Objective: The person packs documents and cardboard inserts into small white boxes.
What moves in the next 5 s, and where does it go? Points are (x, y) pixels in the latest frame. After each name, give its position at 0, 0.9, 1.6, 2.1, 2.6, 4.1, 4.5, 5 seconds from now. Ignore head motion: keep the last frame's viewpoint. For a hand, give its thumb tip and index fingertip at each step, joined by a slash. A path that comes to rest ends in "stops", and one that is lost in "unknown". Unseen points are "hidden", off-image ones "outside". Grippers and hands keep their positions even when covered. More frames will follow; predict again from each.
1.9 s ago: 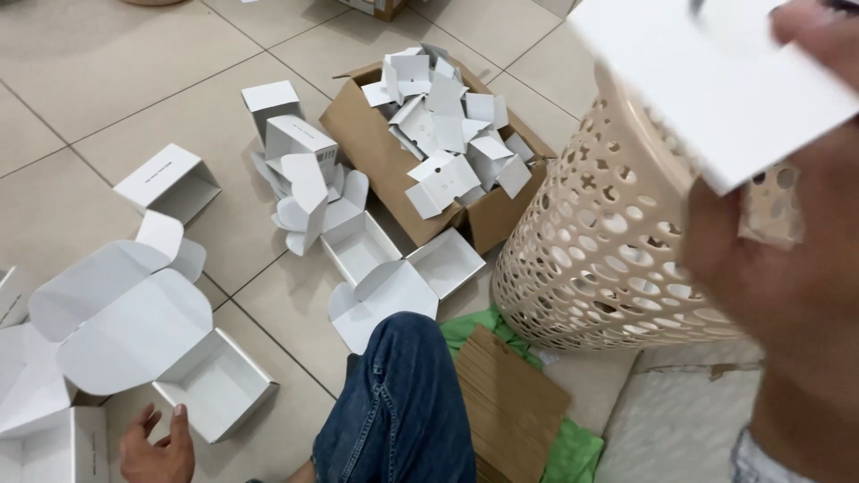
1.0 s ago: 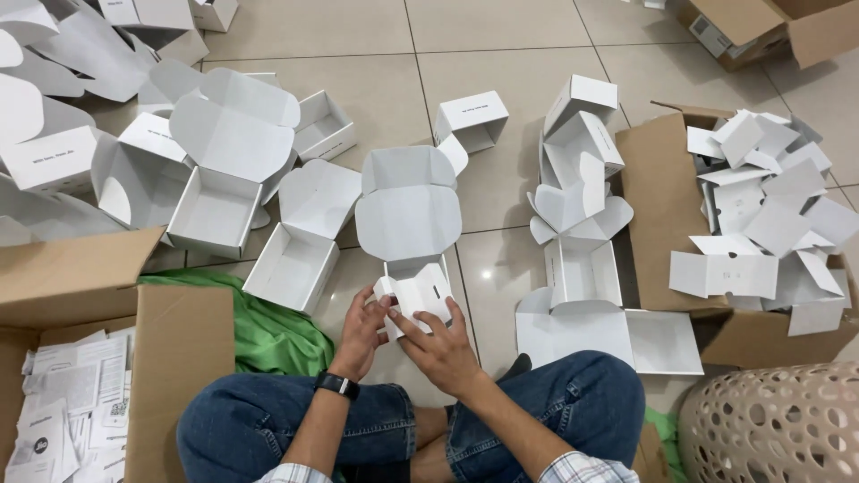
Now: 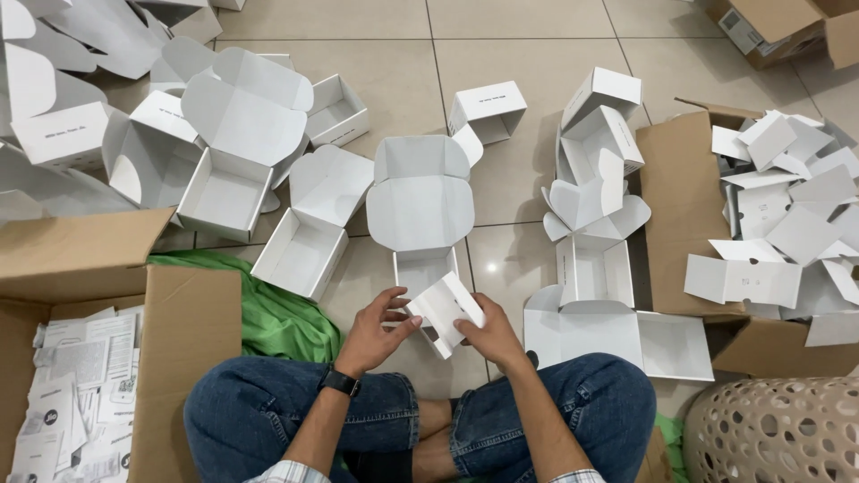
folded white cardboard insert: (444, 313) (498, 314) (491, 323) stops
white Jio paper leaflets: hidden (117, 472) (143, 464) (149, 445) (153, 454) (124, 408) (132, 398) (129, 405)
left hand: (415, 317)/(401, 289) outside/(59, 480) (166, 460)/(108, 465) (181, 451)/(131, 453) (162, 445)/(138, 445) (58, 432)/(63, 418) outside outside
right hand: (455, 319)/(459, 300) (505, 315)/(520, 312) (498, 293)/(516, 276) (389, 321)/(393, 300) (310, 357)/(306, 339) (141, 410)/(150, 376) (149, 403)/(159, 370) (147, 409)/(153, 376)

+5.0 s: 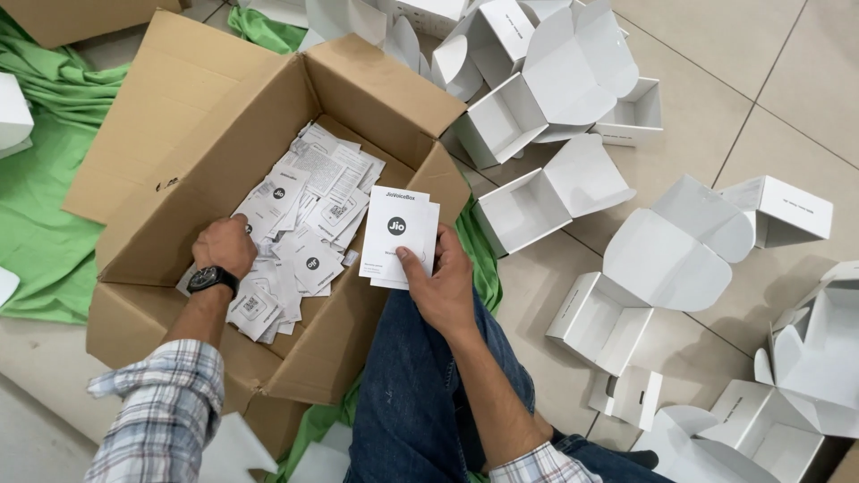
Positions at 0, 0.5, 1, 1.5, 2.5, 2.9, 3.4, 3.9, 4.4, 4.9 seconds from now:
folded white cardboard insert: (625, 394) (625, 394) (625, 394) (625, 394) (625, 394) (625, 394) (625, 394) (625, 394) (640, 384) (634, 326)
white Jio paper leaflets: (400, 237) (522, 260) (703, 348) (702, 337) (685, 330) (641, 318) (629, 312) (646, 320) (682, 349) (682, 349)
left hand: (243, 237)/(244, 231) (462, 264)/(460, 248) (610, 328)/(604, 294) (619, 322)/(620, 291) (612, 318)/(613, 316) (580, 330)/(595, 311) (575, 333)/(599, 318) (585, 335)/(614, 320) (602, 324)/(606, 296) (603, 322)/(606, 296)
right hand: (400, 248)/(415, 227) (478, 265)/(509, 226) (626, 339)/(651, 317) (642, 336)/(671, 318) (652, 343)/(658, 329) (629, 342)/(638, 329) (617, 346)/(634, 326) (648, 351)/(666, 338) (660, 392)/(675, 376) (657, 327)/(669, 300)

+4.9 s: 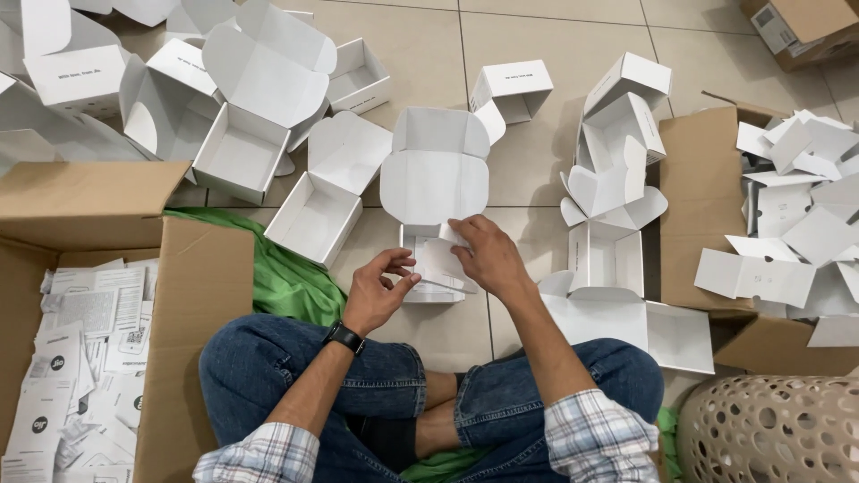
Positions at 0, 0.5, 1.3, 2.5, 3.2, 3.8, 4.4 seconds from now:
folded white cardboard insert: (443, 262) (428, 249) (422, 253) (455, 255) stops
left hand: (417, 277)/(410, 253) (410, 287)/(415, 271) (415, 291)/(418, 287) (422, 285)/(419, 276) (424, 289)/(416, 266) (465, 283)/(465, 258) (467, 297)/(470, 275)
right hand: (458, 251)/(453, 224) (429, 248)/(426, 231) (427, 252)/(424, 236) (536, 319)/(554, 305) (541, 284)/(549, 274) (623, 361)/(659, 337) (622, 347)/(624, 337)

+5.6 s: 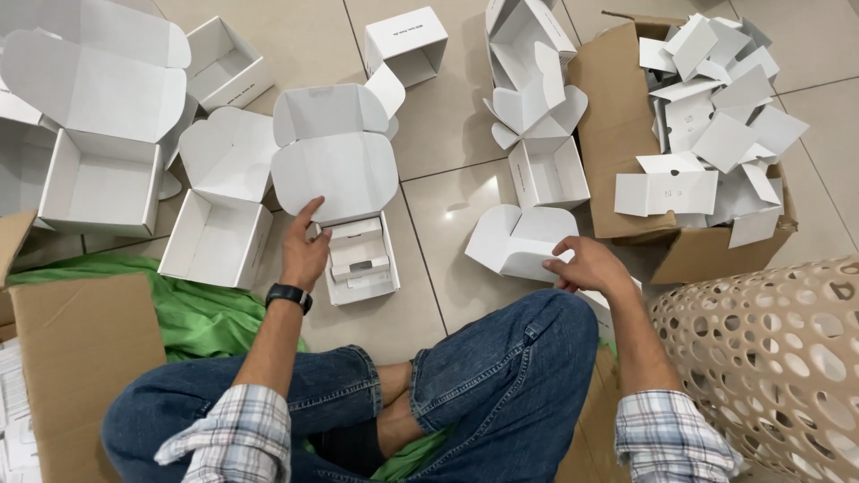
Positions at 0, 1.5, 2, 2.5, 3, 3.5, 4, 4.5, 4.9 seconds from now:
small white box with hinged lid: (356, 241) (377, 242) (386, 251) (392, 256) (396, 257) (370, 275) stops
small white box with hinged lid: (570, 268) (569, 291) stops
notched white cardboard insert with side flaps: (667, 193) (667, 193) (662, 194) (673, 202) (593, 197) (370, 270) (369, 273) (380, 260) (385, 241)
left hand: (329, 235)/(323, 202) (354, 254)/(337, 230) (356, 258)/(346, 233) (356, 256)/(349, 236) (356, 263)/(349, 246) (356, 297)/(330, 253) (368, 317)/(333, 254) (372, 284)/(337, 234) (378, 265)/(342, 229)
right hand: (546, 265)/(557, 255) (586, 213)/(588, 212) (671, 212)/(715, 200) (710, 213)/(721, 218) (635, 212)/(641, 217) (407, 267)/(416, 267) (400, 264)/(396, 256) (411, 241)/(407, 238) (413, 223)/(414, 223)

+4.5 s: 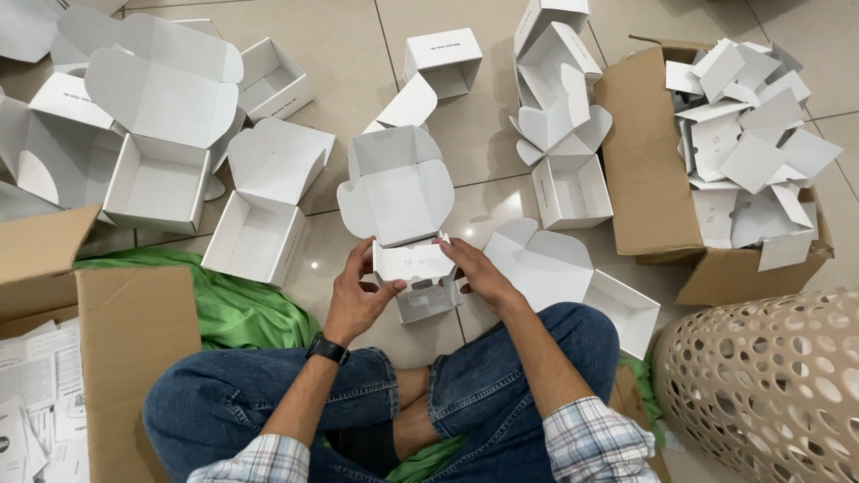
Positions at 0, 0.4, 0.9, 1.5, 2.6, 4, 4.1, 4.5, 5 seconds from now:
notched white cardboard insert with side flaps: (412, 262) (416, 245) (413, 256) (413, 250) (403, 256) (394, 269) (390, 271) (388, 274) (396, 276)
left hand: (405, 284)/(372, 237) (410, 267)/(376, 233) (411, 279)/(372, 234) (410, 271)/(374, 231) (402, 281)/(368, 239) (393, 296)/(371, 247) (384, 294)/(368, 248) (379, 301)/(372, 250) (373, 311)/(373, 254)
right hand: (443, 243)/(437, 242) (443, 228)/(443, 230) (438, 232)/(443, 235) (441, 229)/(441, 240) (431, 234)/(431, 239) (410, 271)/(399, 246) (410, 270)/(397, 245) (415, 282)/(398, 248) (428, 298)/(413, 256)

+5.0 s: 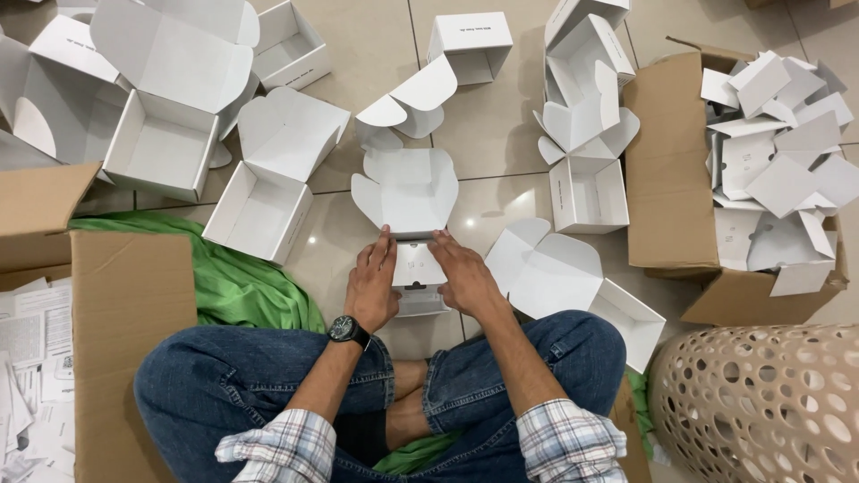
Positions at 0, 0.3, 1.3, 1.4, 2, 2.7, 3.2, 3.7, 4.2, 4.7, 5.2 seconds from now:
small white box with hinged lid: (417, 264) (417, 264) (414, 265) (414, 268) (409, 270) (413, 270) (416, 274) (414, 276) (412, 280) (410, 278) (416, 286)
left hand: (389, 296)/(394, 238) (388, 288)/(391, 250) (400, 293)/(389, 256) (404, 300)/(385, 244) (391, 277)/(367, 225) (386, 264)/(378, 229) (386, 265)/(384, 248) (374, 257)/(379, 249) (384, 250)/(376, 232) (379, 277)/(370, 232) (378, 288)/(376, 243)
right hand: (447, 289)/(435, 244) (441, 286)/(441, 254) (433, 299)/(445, 244) (428, 300)/(447, 240) (430, 291)/(437, 226) (445, 244)/(444, 229) (450, 248)/(452, 241) (451, 251)/(449, 243) (445, 257)/(444, 235) (452, 269)/(445, 233) (437, 282)/(444, 232)

